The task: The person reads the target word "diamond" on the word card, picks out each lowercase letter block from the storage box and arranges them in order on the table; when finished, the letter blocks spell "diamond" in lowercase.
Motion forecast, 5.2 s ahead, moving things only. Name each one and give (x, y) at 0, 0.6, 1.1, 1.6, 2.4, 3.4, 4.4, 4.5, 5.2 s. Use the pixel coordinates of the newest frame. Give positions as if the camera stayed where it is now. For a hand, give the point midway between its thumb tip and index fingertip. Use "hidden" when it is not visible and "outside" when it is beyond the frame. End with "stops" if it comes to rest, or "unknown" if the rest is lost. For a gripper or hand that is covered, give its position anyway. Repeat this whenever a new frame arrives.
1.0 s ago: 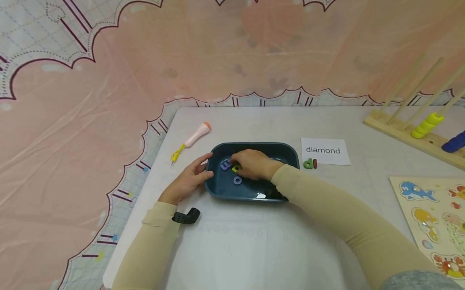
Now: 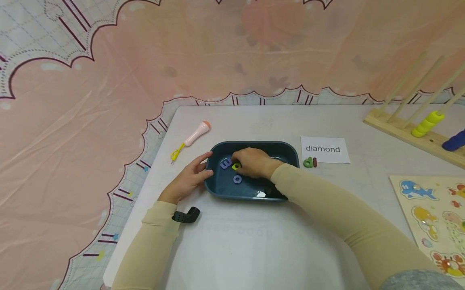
yellow letter a block: (236, 167) (238, 165) (237, 167) (233, 164) (265, 147) (325, 165) (323, 170) stops
right hand: (229, 166) (230, 164) (229, 166) (228, 162) (261, 147) (320, 164) (319, 168) stops

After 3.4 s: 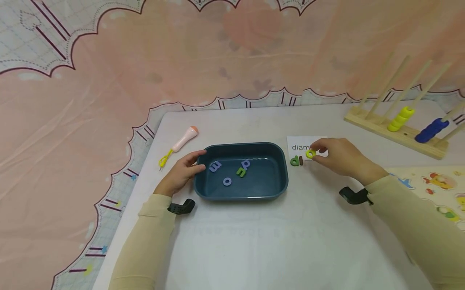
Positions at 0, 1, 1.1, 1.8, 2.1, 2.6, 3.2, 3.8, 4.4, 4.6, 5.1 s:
right hand: (306, 154) (305, 159) (305, 159) (304, 159) (304, 158) (304, 158) (305, 149) (281, 150) (247, 153) (238, 152) (222, 162)

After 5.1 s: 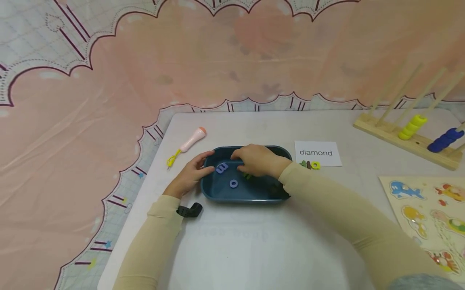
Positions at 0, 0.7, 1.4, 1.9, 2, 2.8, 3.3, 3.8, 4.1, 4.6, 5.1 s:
blue letter m block: (222, 168) (220, 169) (224, 170) (225, 170) (224, 170) (225, 170) (224, 170) (225, 171) (226, 170) (238, 163) (261, 157)
right hand: (230, 163) (219, 170) (221, 169) (220, 169) (220, 169) (221, 169) (221, 171) (222, 171) (222, 170) (236, 163) (260, 157)

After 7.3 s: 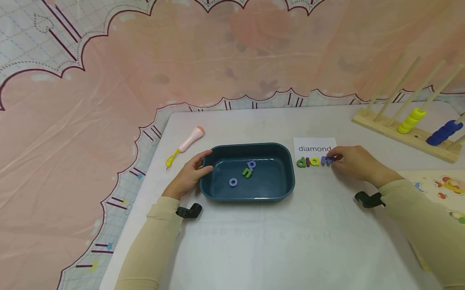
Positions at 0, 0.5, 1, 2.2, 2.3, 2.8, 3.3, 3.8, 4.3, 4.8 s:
right hand: (326, 160) (324, 161) (323, 160) (326, 151) (326, 148) (302, 148) (267, 163) (242, 171) (231, 177) (232, 182)

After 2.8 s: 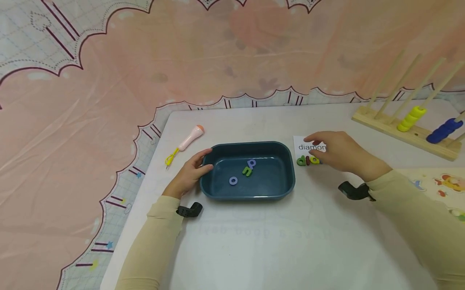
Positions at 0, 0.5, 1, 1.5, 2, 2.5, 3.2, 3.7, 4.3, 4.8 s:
blue letter o block: (233, 180) (233, 180) (233, 180) (233, 180) (233, 180) (233, 180) (238, 181) (241, 183) stops
right hand: (302, 147) (267, 162) (242, 170) (231, 176) (232, 181) (231, 184) (233, 182) (234, 182) stops

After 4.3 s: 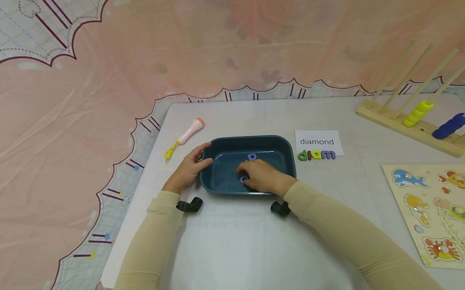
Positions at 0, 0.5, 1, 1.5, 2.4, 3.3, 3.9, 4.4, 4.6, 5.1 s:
blue letter o block: (243, 179) (243, 178) (243, 178) (244, 176) (269, 156) (339, 147) (342, 152) (338, 153) stops
right hand: (235, 178) (237, 176) (236, 176) (237, 175) (264, 157) (332, 148) (335, 152) (332, 153) stops

